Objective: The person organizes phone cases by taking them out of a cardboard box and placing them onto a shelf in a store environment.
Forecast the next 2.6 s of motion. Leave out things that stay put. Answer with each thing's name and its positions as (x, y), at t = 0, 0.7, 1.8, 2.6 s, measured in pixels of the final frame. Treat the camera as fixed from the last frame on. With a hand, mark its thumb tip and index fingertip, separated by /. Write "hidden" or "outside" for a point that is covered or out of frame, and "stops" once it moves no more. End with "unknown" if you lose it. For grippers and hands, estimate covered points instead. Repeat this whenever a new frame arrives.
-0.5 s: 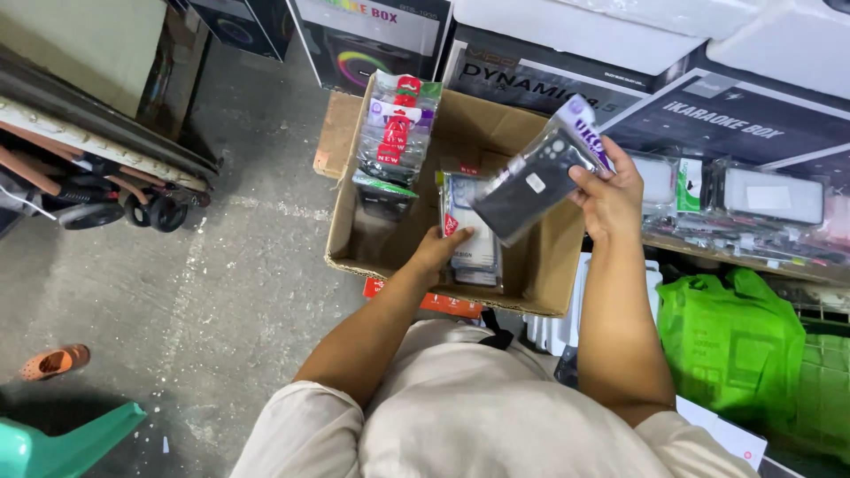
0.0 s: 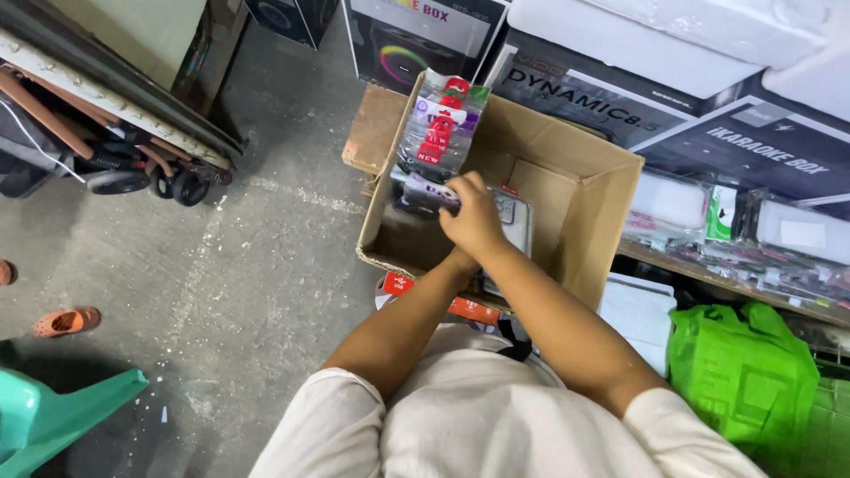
black phone case in purple-topped packaging: (424, 195) (411, 199) (406, 192) (417, 188)
left hand: (500, 240)/(505, 228) (487, 228)/(490, 212) (494, 224)/(491, 204) (508, 231)/(493, 218)
right hand: (440, 209)/(449, 186) (425, 204)/(429, 181) (423, 199)/(422, 180) (526, 169)/(547, 144)

